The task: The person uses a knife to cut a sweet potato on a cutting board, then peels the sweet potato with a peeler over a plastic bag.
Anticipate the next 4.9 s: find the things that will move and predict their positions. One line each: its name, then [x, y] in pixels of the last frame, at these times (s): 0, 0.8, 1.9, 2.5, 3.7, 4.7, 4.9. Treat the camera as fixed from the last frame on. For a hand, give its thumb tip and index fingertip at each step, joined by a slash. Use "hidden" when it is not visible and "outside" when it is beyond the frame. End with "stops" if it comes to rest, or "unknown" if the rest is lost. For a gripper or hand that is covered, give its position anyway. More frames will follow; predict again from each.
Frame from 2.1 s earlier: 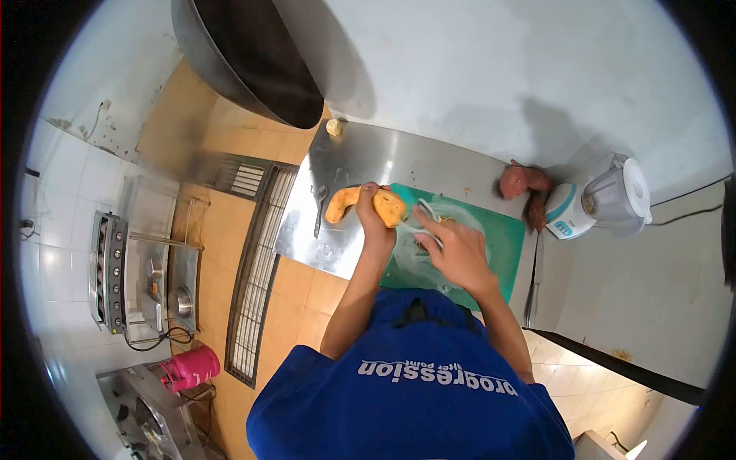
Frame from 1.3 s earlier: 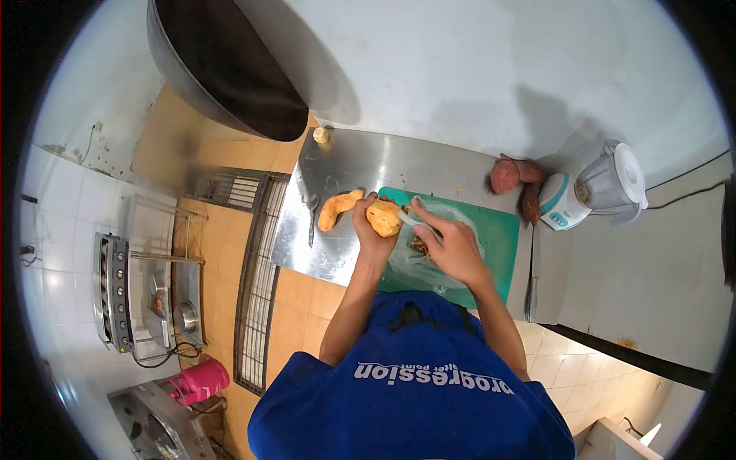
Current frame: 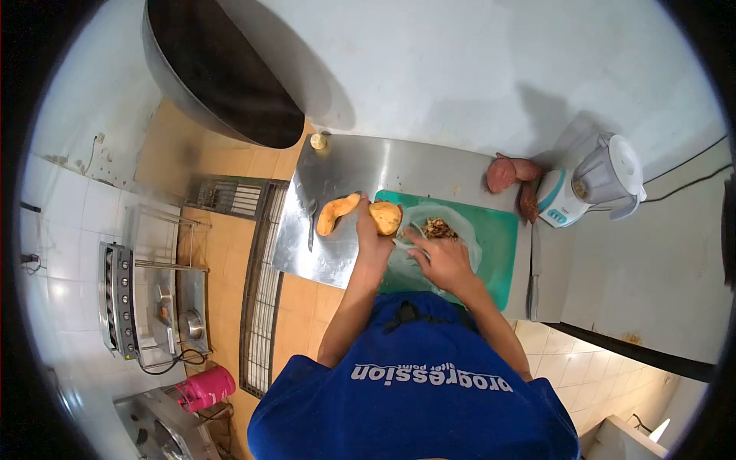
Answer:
peeled plump sweet potato: [385, 217] [386, 219] [381, 205] [374, 207] [411, 243] [424, 248] [421, 247]
white vegetable peeler: [406, 238] [403, 228] [394, 239] [403, 237] [445, 257] [449, 255] [455, 248]
left hand: [366, 191]/[374, 195] [367, 198]/[375, 201] [361, 189]/[373, 187] [346, 190]/[371, 181] [411, 222]/[420, 228] [434, 257]/[438, 219] [433, 249]/[428, 209]
right hand: [412, 249]/[408, 226] [409, 236]/[406, 214] [401, 241]/[399, 220] [407, 250]/[402, 227] [449, 253]/[448, 258] [453, 256]/[451, 257] [458, 250]/[455, 249]

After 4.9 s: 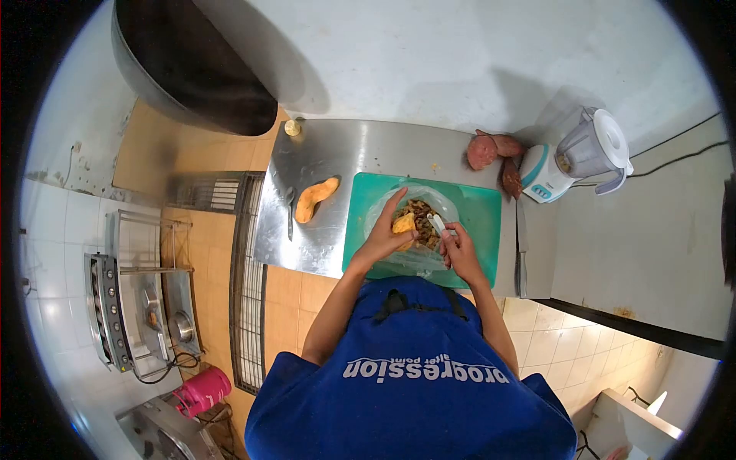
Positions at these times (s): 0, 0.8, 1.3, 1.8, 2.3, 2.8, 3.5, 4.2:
peeled plump sweet potato: [404, 228] [416, 233] [417, 232] [407, 219] [400, 207] [400, 213] stops
white vegetable peeler: [439, 228] [437, 231] [438, 230] [440, 225] [427, 214] [429, 223] [424, 222] [425, 216]
left hand: [416, 229]/[409, 189] [424, 242]/[427, 195] [424, 240]/[418, 190] [407, 216]/[401, 201] [395, 203]/[403, 186] [415, 228]/[410, 194] [404, 217]/[410, 199] [407, 211]/[411, 199]
right hand: [442, 229]/[439, 228] [441, 228]/[435, 232] [442, 225]/[436, 230] [444, 223]/[436, 224] [415, 228]/[435, 211] [419, 237]/[432, 216] [410, 227]/[421, 220] [413, 224]/[432, 218]

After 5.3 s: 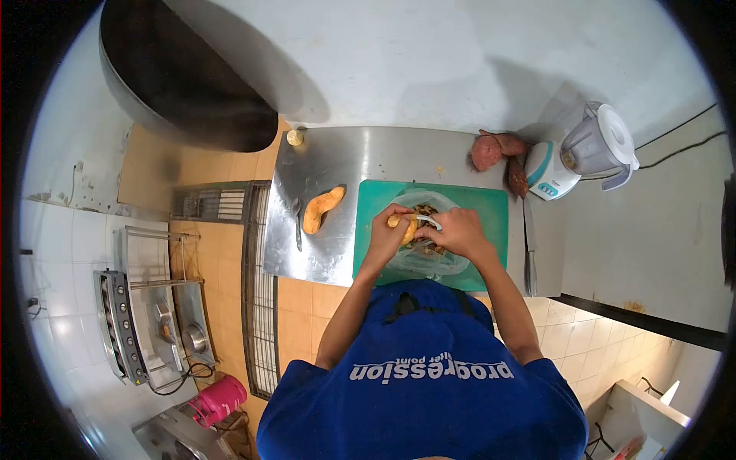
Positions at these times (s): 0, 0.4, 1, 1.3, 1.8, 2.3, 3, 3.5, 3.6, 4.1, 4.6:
peeled plump sweet potato: [405, 228] [396, 229] [403, 230] [399, 229] [403, 228] [399, 218] [409, 216] [415, 212] [405, 213] [371, 218] [378, 223]
white vegetable peeler: [428, 223] [447, 215] [427, 224] [423, 224] [427, 222] [443, 221] [438, 222] [439, 226] [439, 226] [441, 229] [431, 241]
left hand: [406, 213]/[411, 211] [394, 214]/[400, 212] [401, 216]/[407, 217] [396, 216]/[402, 215] [397, 214]/[402, 213] [404, 217]/[404, 199] [423, 225]/[415, 196] [412, 209]/[407, 187] [397, 205]/[397, 193] [358, 206]/[370, 200] [365, 208]/[375, 204]
right hand: [416, 233]/[430, 219] [431, 223]/[446, 216] [414, 236]/[430, 225] [408, 235]/[422, 222] [420, 232]/[431, 221] [432, 234]/[442, 222] [435, 226]/[438, 205] [432, 222]/[436, 194] [433, 231]/[436, 205] [449, 248]/[447, 227] [445, 243]/[436, 228]

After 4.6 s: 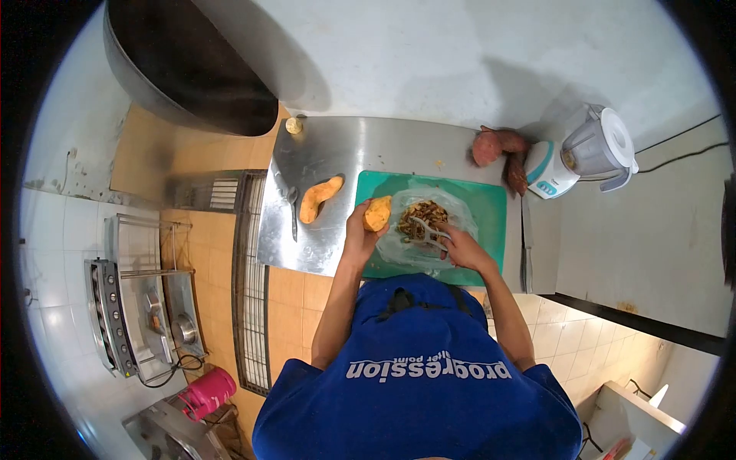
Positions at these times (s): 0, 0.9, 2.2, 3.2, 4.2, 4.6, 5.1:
peeled plump sweet potato: [377, 214] [376, 216] [408, 237] [387, 216] [396, 210] [383, 205] [388, 214]
white vegetable peeler: [430, 233] [417, 218] [426, 223] [412, 225] [419, 216] [440, 220] [448, 225]
left hand: [365, 199]/[375, 195] [364, 201]/[376, 198] [407, 216]/[411, 207] [374, 196]/[383, 198] [395, 189]/[400, 198] [375, 183]/[383, 192] [380, 193]/[386, 201]
right hand: [444, 236]/[436, 221] [440, 241]/[426, 219] [434, 231]/[422, 206] [411, 244]/[404, 217] [421, 231]/[416, 206] [437, 236]/[432, 215] [442, 229]/[442, 218]

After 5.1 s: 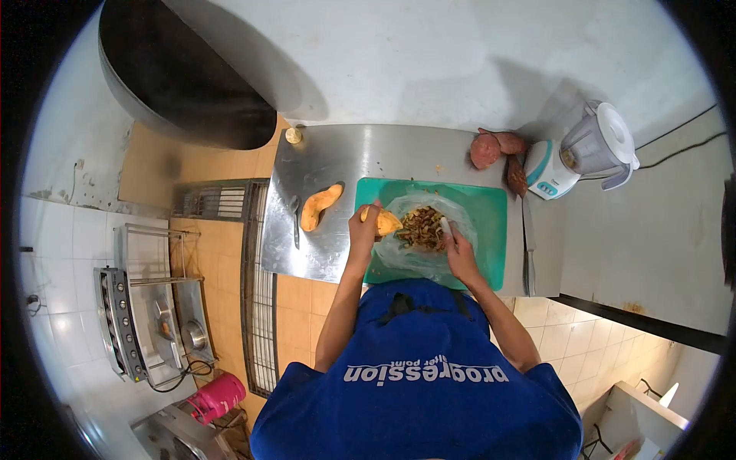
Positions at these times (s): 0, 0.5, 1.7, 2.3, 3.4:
peeled plump sweet potato: [384, 221] [395, 223] [393, 226] [397, 222] [346, 203]
white vegetable peeler: [446, 230] [431, 229] [417, 235] [411, 232] [437, 236]
left hand: [376, 201]/[382, 208] [386, 201]/[395, 211] [382, 200]/[395, 211] [391, 200]/[392, 202] [324, 187]/[347, 188]
right hand: [440, 234]/[441, 223] [435, 232]/[431, 213] [422, 242]/[419, 218] [416, 242]/[411, 214] [436, 245]/[430, 218]

